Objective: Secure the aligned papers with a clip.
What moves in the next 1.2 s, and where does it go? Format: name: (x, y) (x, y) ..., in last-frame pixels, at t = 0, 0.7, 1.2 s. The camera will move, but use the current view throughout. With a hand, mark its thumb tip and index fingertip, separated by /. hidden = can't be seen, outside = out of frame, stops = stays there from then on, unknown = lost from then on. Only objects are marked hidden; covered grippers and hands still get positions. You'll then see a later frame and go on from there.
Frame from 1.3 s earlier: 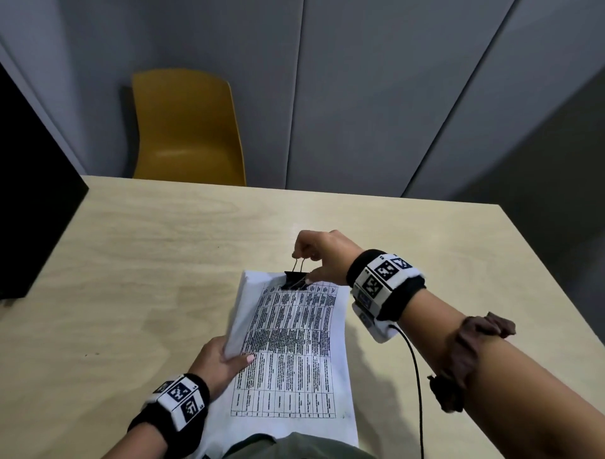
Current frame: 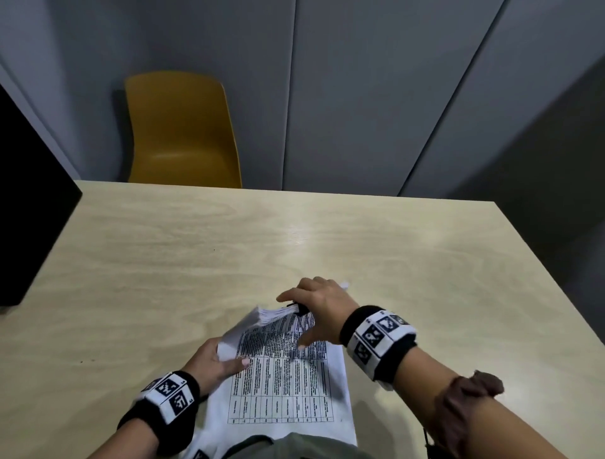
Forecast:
stack of printed papers: (282, 371) (284, 351) (267, 318)
black binder clip: (302, 309) (291, 276) (259, 252)
left hand: (261, 363)/(257, 340) (243, 358)/(247, 346) (230, 310)/(218, 297)
right hand: (296, 345)/(281, 299) (298, 282)/(301, 256) (317, 311)/(325, 291)

